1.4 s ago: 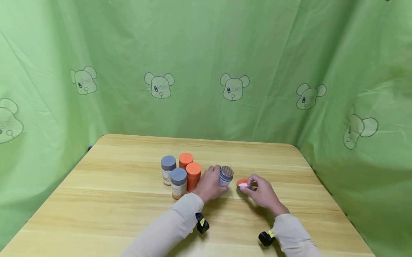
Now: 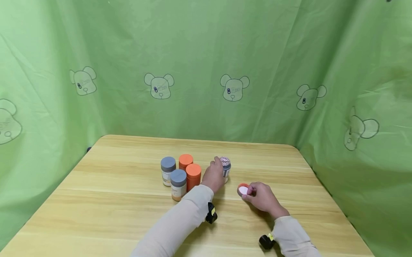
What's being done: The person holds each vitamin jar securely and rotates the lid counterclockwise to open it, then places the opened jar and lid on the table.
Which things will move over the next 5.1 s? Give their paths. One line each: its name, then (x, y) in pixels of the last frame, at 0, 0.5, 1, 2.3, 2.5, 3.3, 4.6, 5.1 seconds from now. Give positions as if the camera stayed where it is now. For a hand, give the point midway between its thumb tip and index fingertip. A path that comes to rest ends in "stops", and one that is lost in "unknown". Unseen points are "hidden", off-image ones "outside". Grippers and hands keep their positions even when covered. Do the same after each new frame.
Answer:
orange vitamin jar: (193, 179) (193, 179) (193, 179) (203, 189) (205, 191) (212, 194) stops
orange lid with white liner: (194, 170) (194, 170) (194, 170) (213, 181) (215, 184) (218, 190) (220, 187) (219, 186)
left hand: (232, 167) (235, 179) (209, 196) (210, 188) (215, 189) (223, 192) stops
right hand: (255, 194) (246, 179) (213, 173) (215, 177) (217, 181) (226, 182) stops

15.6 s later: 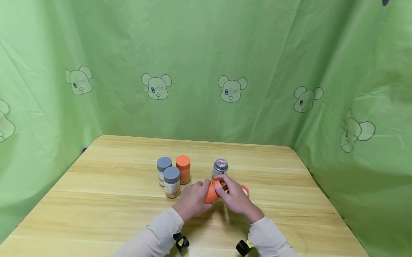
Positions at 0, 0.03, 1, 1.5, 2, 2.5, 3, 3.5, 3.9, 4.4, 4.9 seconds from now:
orange lid with white liner: (218, 186) (218, 186) (218, 186) (219, 187) (218, 187) (218, 187) (218, 186) (218, 187) (219, 186) (224, 183) (241, 181)
right hand: (224, 181) (224, 181) (223, 181) (224, 183) (224, 181) (223, 182) (223, 183) (223, 183) (224, 181) (229, 179) (245, 178)

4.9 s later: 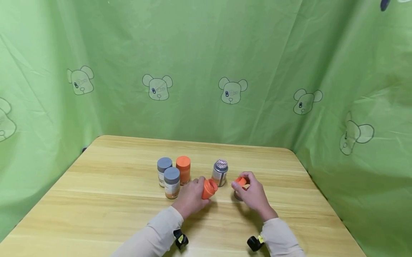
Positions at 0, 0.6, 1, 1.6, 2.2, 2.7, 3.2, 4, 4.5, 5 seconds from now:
orange vitamin jar: (207, 190) (208, 188) (207, 187) (206, 183) (205, 182) (206, 181) (204, 177) stops
left hand: (218, 191) (218, 189) (218, 187) (217, 182) (216, 181) (216, 178) (214, 172) (189, 169) (185, 175) (188, 179)
right hand: (245, 179) (256, 183) (257, 182) (253, 180) (252, 181) (252, 182) (252, 182) (242, 175) (233, 183) (230, 183)

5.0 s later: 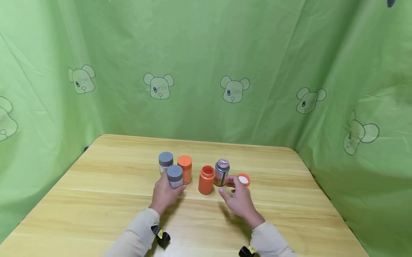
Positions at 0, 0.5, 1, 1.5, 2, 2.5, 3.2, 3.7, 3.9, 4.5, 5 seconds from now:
grey-lidded jar with white label: (175, 178) (183, 182) (200, 187) (209, 192) (211, 194) (212, 195) (210, 195) stops
left hand: (189, 178) (195, 182) (209, 188) (216, 193) (220, 195) (220, 198) (219, 199) (218, 198) (218, 198) (217, 198) (217, 201)
right hand: (232, 183) (229, 182) (223, 181) (219, 184) stops

